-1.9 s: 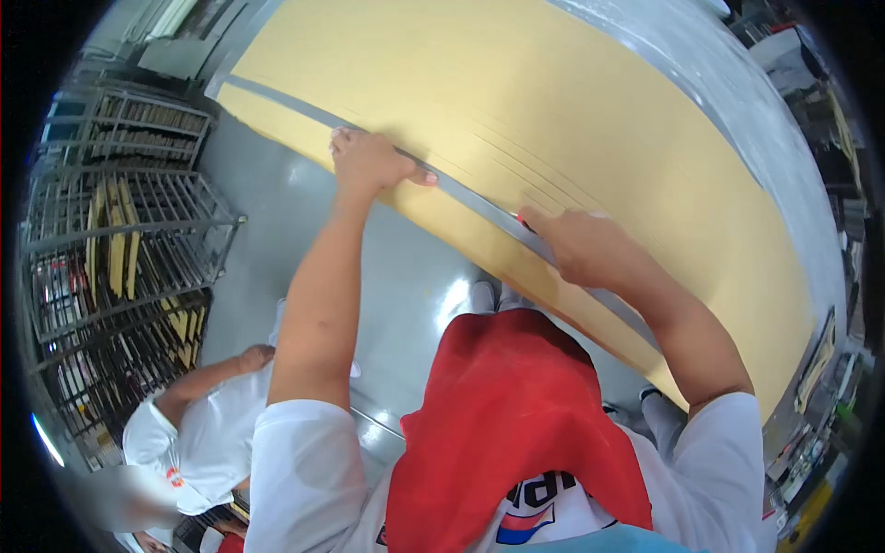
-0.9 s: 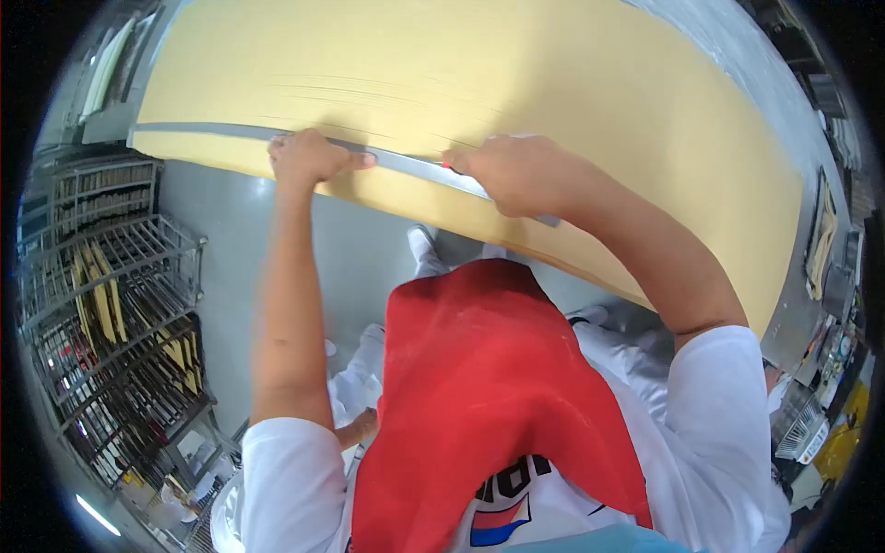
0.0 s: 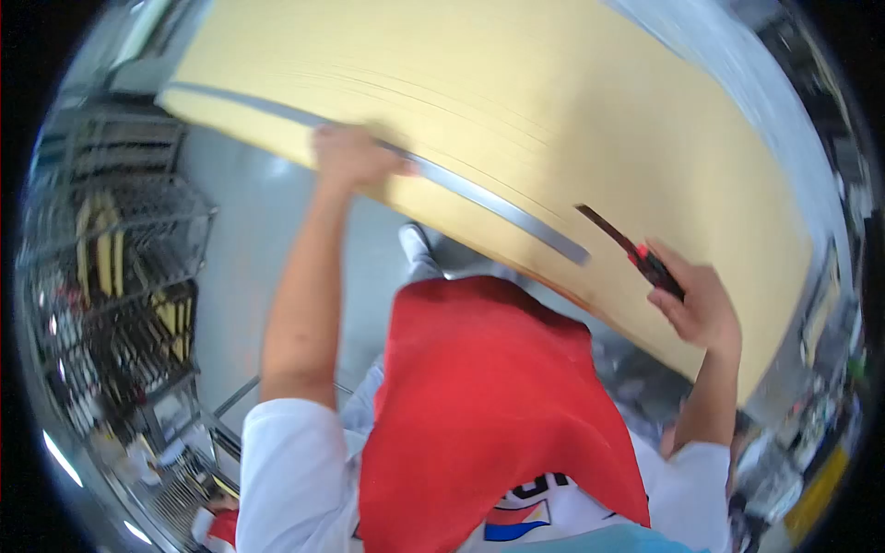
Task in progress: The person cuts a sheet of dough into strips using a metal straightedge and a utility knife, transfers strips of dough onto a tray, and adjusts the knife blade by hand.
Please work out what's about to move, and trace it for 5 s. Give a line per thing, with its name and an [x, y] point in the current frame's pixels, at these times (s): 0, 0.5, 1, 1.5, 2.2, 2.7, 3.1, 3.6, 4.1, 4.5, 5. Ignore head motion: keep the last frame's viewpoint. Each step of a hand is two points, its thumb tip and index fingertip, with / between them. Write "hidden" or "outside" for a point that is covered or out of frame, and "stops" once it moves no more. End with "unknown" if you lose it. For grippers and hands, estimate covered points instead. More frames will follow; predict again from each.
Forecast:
long metal straightedge: [380, 147] [348, 113] [337, 122] [342, 128] [347, 137] [368, 167] [370, 167] [367, 166] [383, 182] [359, 152] [348, 88]
red and black utility knife: [640, 257] [484, 190] [480, 187] [474, 181] [477, 199] [434, 198] [436, 197] [438, 191] [450, 200] [468, 203] [426, 136]
left hand: [412, 171]/[368, 145] [284, 123]/[287, 99] [229, 107]/[229, 92] [230, 109]/[230, 96] [226, 112]/[225, 103] [224, 106]/[225, 96] [225, 105]/[226, 97] [227, 104]/[226, 96] [232, 105]/[226, 107] [223, 106]/[230, 111] [219, 102]/[228, 105]
right hand: [658, 294]/[651, 250] [491, 216]/[497, 195] [482, 206]/[489, 188] [473, 201]/[483, 186] [489, 220]/[489, 184] [468, 227]/[475, 205] [471, 225]/[478, 203] [470, 222]/[479, 200] [476, 230]/[479, 193] [481, 224]/[485, 198] [420, 151]/[424, 139]

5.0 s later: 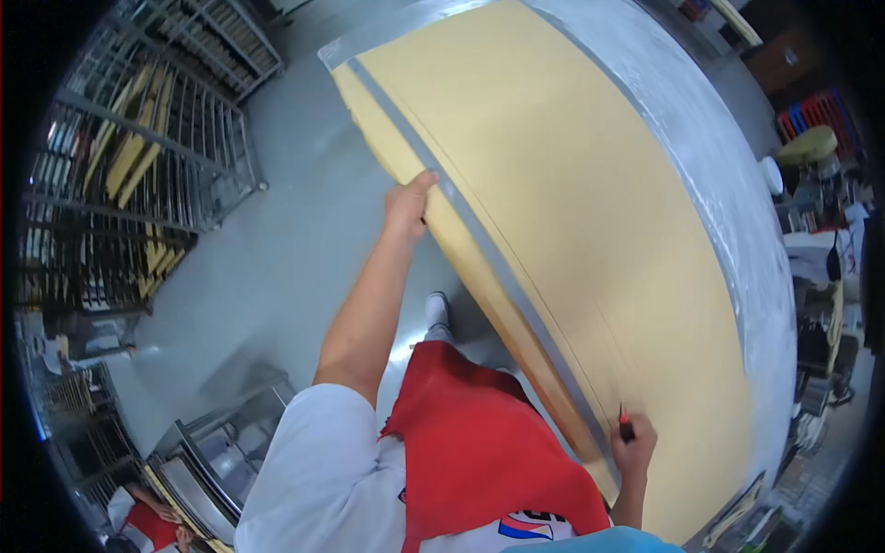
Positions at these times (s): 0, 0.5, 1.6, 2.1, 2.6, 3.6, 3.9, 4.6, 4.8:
red and black utility knife: [625, 422] [392, 82] [373, 78] [466, 197] [471, 207] [577, 379] [580, 384] [622, 471] [626, 481]
left hand: [434, 176]/[431, 180] [434, 171]/[433, 176] [435, 173]/[431, 176] [432, 168]/[431, 174] [514, 294]/[509, 295] [550, 353]/[538, 348] [576, 397]/[568, 392] [593, 437]/[584, 427] [599, 444]/[589, 434]
right hand: [615, 428]/[623, 423] [402, 98]/[400, 74] [388, 81]/[387, 85] [489, 212]/[477, 196] [501, 222]/[488, 217] [598, 397]/[582, 373] [600, 402]/[586, 385] [631, 479]/[622, 467] [636, 490]/[627, 478]

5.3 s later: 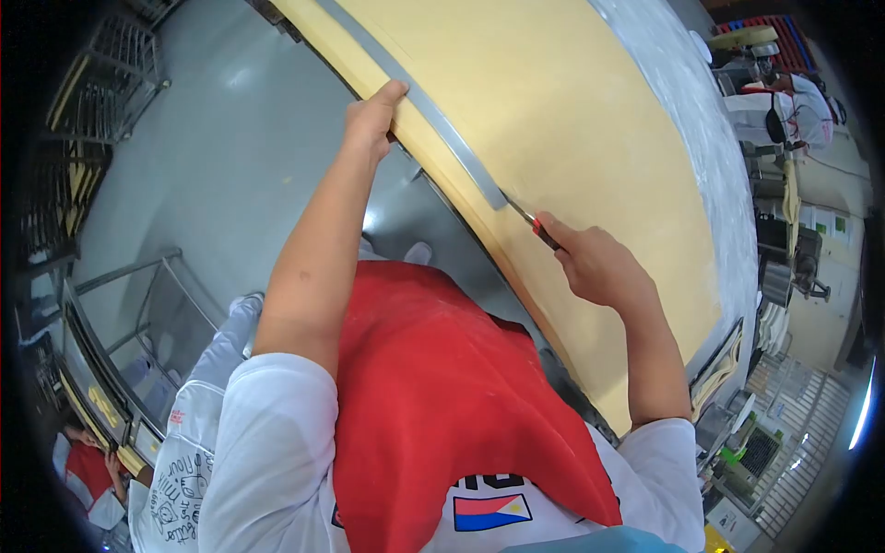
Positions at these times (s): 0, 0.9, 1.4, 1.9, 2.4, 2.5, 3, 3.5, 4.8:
long metal straightedge: [371, 47] [349, 28] [314, 10] [306, 12] [306, 13] [306, 13] [308, 14] [324, 67] [312, 66]
red and black utility knife: [539, 228] [499, 116] [399, 67] [389, 63] [389, 63] [387, 61] [391, 59] [374, 56] [369, 57]
left hand: [407, 85]/[401, 96] [370, 59]/[378, 44] outside outside stops
right hand: [567, 255]/[548, 218] [505, 140]/[500, 116] [394, 82]/[405, 62] [387, 73]/[397, 53] [386, 75]/[398, 53] [385, 70]/[399, 51] [387, 69]/[399, 51] [372, 72]/[392, 58] [372, 81]/[391, 66]

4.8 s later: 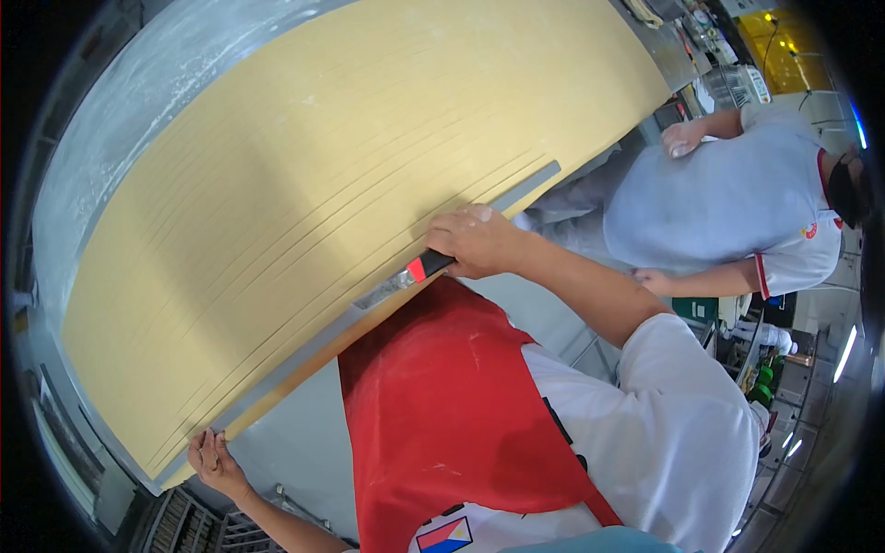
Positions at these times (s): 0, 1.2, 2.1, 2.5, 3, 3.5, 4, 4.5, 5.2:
long metal straightedge: [332, 333] [345, 329] [244, 291] stops
red and black utility knife: [418, 270] [427, 263] [357, 232] [157, 457] [158, 475] [161, 484] [194, 453] [197, 458] [268, 395]
left hand: [215, 437]/[206, 430] [212, 432]/[196, 440] [198, 445]/[204, 435] [188, 455]/[194, 445] [187, 452]/[197, 444] [187, 450]/[195, 442] [184, 454]/[193, 443] [242, 405]/[254, 393] [242, 406]/[254, 390]
right hand: [448, 266]/[438, 248] [451, 265]/[441, 248] [374, 254]/[356, 239] [165, 452]/[146, 452] [161, 472]/[149, 472] [158, 479]/[160, 476] [191, 451]/[184, 450] [195, 450]/[198, 444] [274, 387]/[260, 392]

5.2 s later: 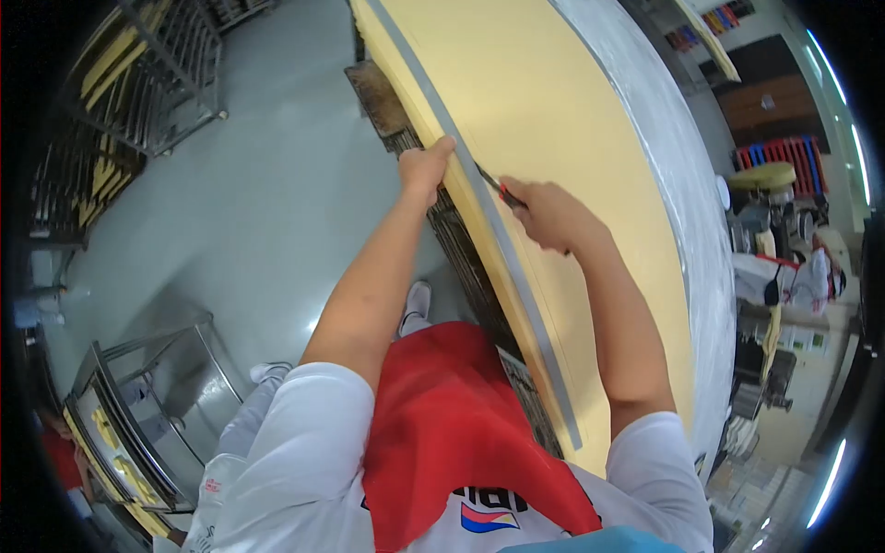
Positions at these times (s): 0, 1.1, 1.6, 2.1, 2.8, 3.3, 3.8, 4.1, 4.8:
long metal straightedge: [465, 163] [465, 163] [465, 163] [465, 163] [559, 379] [556, 306] [478, 152] [469, 147] [452, 169]
red and black utility knife: [505, 194] [554, 321] [563, 353] [599, 463] [647, 484] [604, 442] [560, 348] stops
left hand: [453, 142]/[451, 159] [529, 323]/[522, 320] [537, 342]/[531, 338] [553, 367]/[545, 364] [570, 408]/[553, 394] [553, 377]/[573, 369] [448, 107]/[463, 95] [436, 102]/[451, 91] unknown
right hand: [523, 208]/[504, 185] [570, 335]/[558, 325] [582, 370]/[568, 357] [606, 475]/[603, 455] [640, 499]/[651, 478] [600, 449]/[606, 438] [552, 357]/[568, 347] stops

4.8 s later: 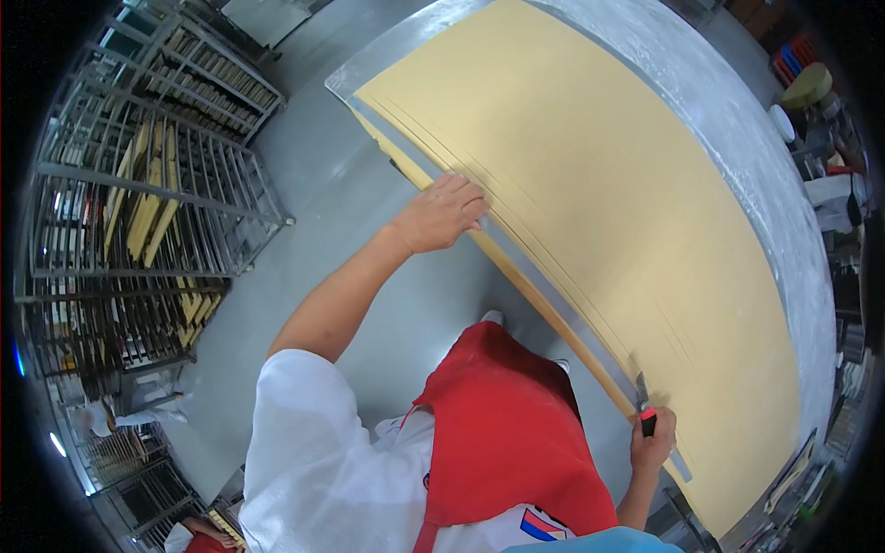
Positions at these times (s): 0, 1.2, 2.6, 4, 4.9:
long metal straightedge: [523, 263] [525, 268] [519, 310] [515, 302] [524, 283]
red and black utility knife: [647, 415] [649, 415] [632, 415] [633, 408] [624, 412]
right hand: [641, 420]/[652, 411] [642, 420]/[655, 411] [633, 432]/[646, 426] [631, 429]/[644, 420] [622, 423]/[633, 412]

